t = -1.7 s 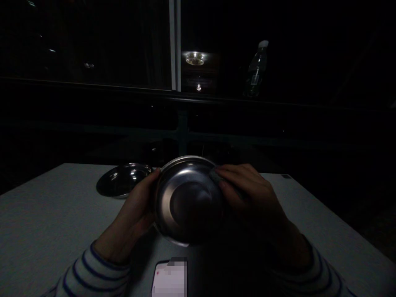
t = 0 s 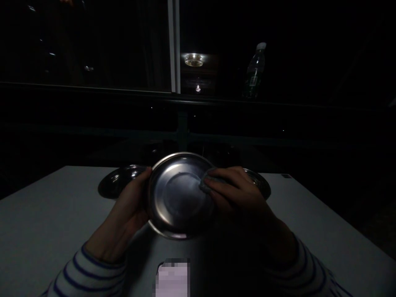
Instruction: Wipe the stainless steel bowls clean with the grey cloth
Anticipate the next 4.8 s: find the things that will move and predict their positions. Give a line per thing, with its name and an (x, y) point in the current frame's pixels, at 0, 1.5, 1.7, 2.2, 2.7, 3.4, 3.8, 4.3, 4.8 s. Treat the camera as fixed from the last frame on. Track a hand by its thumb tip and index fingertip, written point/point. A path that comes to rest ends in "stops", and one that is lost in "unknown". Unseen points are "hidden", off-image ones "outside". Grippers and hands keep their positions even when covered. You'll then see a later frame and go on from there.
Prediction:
stainless steel bowl: (183, 196) (177, 186) (176, 184) (173, 181) (178, 182) (175, 180) (188, 192) (190, 200) (190, 208)
grey cloth: (205, 181) (205, 177) (189, 194) (196, 189) (183, 199) (192, 193) (181, 204) (173, 214) (209, 174)
left hand: (159, 175)/(163, 174) (149, 171)/(154, 169) (147, 171)/(155, 169) (146, 170)/(154, 166) (144, 170)/(155, 167) (142, 169)/(154, 167) (157, 174)/(167, 177) (166, 173)/(173, 181) (174, 178)/(179, 188)
right hand: (214, 190)/(206, 180) (209, 194)/(199, 185) (198, 209)/(188, 201) (194, 208)/(186, 200) (191, 213)/(181, 207) (194, 213)/(185, 203) (181, 223)/(175, 219) (177, 228)/(169, 227) (211, 191)/(204, 180)

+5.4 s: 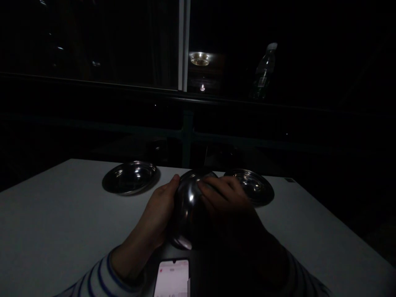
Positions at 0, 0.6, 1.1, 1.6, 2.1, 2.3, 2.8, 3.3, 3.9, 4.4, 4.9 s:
stainless steel bowl: (198, 208) (179, 180) (193, 192) (196, 204) (178, 181) (175, 179) (179, 181) (186, 186) (191, 194) (193, 198) (195, 201)
grey cloth: (201, 181) (187, 195) (184, 199) (204, 180) (203, 181) (204, 187) (209, 200) (196, 191) (194, 189) (190, 198) (205, 185)
left hand: (184, 178)/(190, 188) (148, 166)/(159, 165) (165, 169)/(173, 174) (176, 173)/(182, 184) (149, 165)/(157, 164) (143, 163)/(151, 164) (147, 163)/(155, 167) (155, 165)/(165, 169) (162, 169)/(171, 175) (168, 173)/(175, 179) (168, 175)/(176, 180)
right hand: (203, 202)/(197, 188) (194, 214)/(182, 205) (187, 222)/(174, 213) (212, 195)/(203, 180) (210, 204)/(203, 177) (214, 202)/(202, 176) (214, 201)/(208, 180) (204, 211)/(193, 192) (200, 214)/(192, 194) (201, 211)/(191, 196) (205, 204)/(199, 188)

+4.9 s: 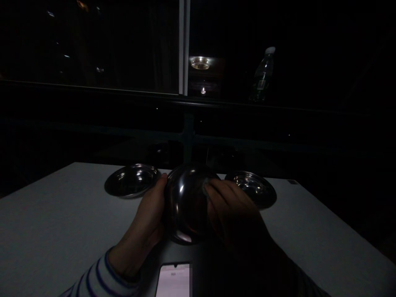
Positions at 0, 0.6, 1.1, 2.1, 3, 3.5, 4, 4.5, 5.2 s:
stainless steel bowl: (195, 204) (196, 206) (196, 206) (187, 192) (192, 191) (190, 190) (191, 191) (192, 192) (187, 187)
grey cloth: (205, 188) (198, 193) (201, 190) (190, 204) (187, 208) (191, 205) stops
left hand: (169, 177)/(177, 182) (173, 179)/(181, 184) (172, 180)/(180, 185) (162, 176)/(170, 179) (160, 173)/(170, 174) (158, 175)/(169, 176) (160, 175)/(171, 177) (161, 174)/(171, 180) (156, 170)/(167, 173)
right hand: (205, 206)/(199, 191) (205, 210)/(198, 194) (203, 206)/(196, 193) (197, 221)/(188, 212) (204, 220)/(189, 213) (202, 219)/(190, 210) (199, 219)/(188, 209) (198, 223)/(187, 208) (203, 221)/(192, 210)

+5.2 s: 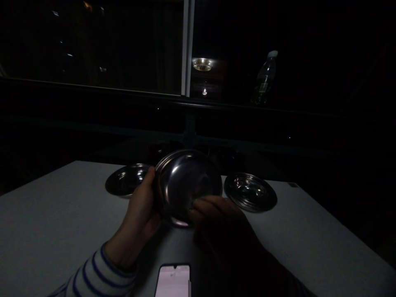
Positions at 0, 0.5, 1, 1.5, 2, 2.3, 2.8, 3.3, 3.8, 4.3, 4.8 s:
stainless steel bowl: (188, 188) (186, 187) (191, 191) (194, 200) (196, 203) (195, 205) (195, 206) (196, 206) (194, 205) stops
grey cloth: (191, 205) (199, 199) (196, 201) (206, 192) (204, 191) (204, 191) (199, 196) (206, 192) (208, 192) (200, 196) (207, 196)
left hand: (157, 170)/(169, 174) (154, 170)/(165, 171) (161, 172)/(172, 176) (170, 176)/(179, 182) (174, 178)/(180, 183) (173, 179)/(181, 185) (173, 177)/(181, 185) (175, 177)/(182, 186) (173, 176)/(179, 185) stops
right hand: (204, 223)/(193, 211) (204, 217)/(195, 206) (202, 218)/(195, 207) (209, 206)/(203, 193) (206, 208)/(200, 197) (206, 206)/(199, 197) (208, 205)/(200, 196) (210, 201)/(202, 192) (209, 202)/(202, 193) (206, 206)/(198, 197) (208, 202)/(203, 187)

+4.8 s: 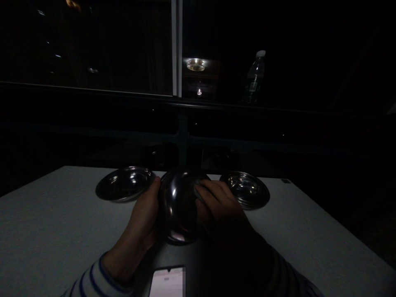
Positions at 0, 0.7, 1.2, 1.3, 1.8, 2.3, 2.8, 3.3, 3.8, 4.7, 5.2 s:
stainless steel bowl: (186, 205) (188, 206) (185, 202) (185, 203) (187, 205) (184, 203) (189, 207) (182, 202) (187, 205) (175, 193) (178, 194)
grey cloth: (199, 196) (184, 201) (194, 191) (197, 190) (190, 195) (199, 188) (197, 188) (202, 186) (198, 189) (189, 205) (183, 206)
left hand: (165, 180)/(171, 185) (164, 181)/(171, 186) (162, 178)/(170, 185) (163, 178)/(171, 185) (163, 178)/(171, 184) (160, 179)/(168, 183) (164, 179)/(172, 186) (161, 179)/(169, 184) (164, 180)/(171, 184) (148, 172)/(156, 177) (149, 174)/(157, 178)
right hand: (201, 201)/(196, 187) (189, 213)/(184, 202) (196, 206)/(190, 192) (199, 203)/(193, 190) (197, 205)/(190, 192) (204, 201)/(196, 184) (206, 202)/(197, 189) (206, 198)/(199, 189) (207, 198)/(199, 189) (199, 212)/(190, 208) (190, 222)/(181, 215)

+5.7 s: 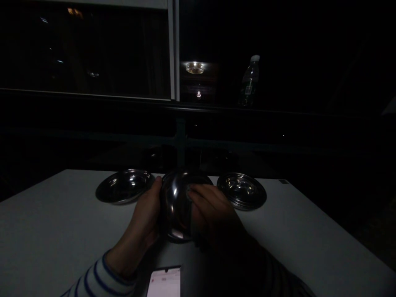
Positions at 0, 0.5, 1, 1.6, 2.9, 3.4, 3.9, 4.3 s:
stainless steel bowl: (188, 205) (182, 191) (192, 201) (187, 199) stops
grey cloth: (189, 194) (180, 201) (190, 192) (184, 197) (178, 201) (195, 189) (181, 198) (179, 202)
left hand: (165, 180)/(172, 186) (156, 170)/(163, 175) (167, 175)/(174, 184) (163, 175)/(171, 182) stops
right hand: (194, 207)/(186, 195) (186, 221)/(177, 208) (192, 210)/(187, 197) (189, 214)/(183, 201) (186, 220)/(179, 203) (196, 205)/(190, 193) (189, 214)/(183, 200) (185, 219)/(180, 203)

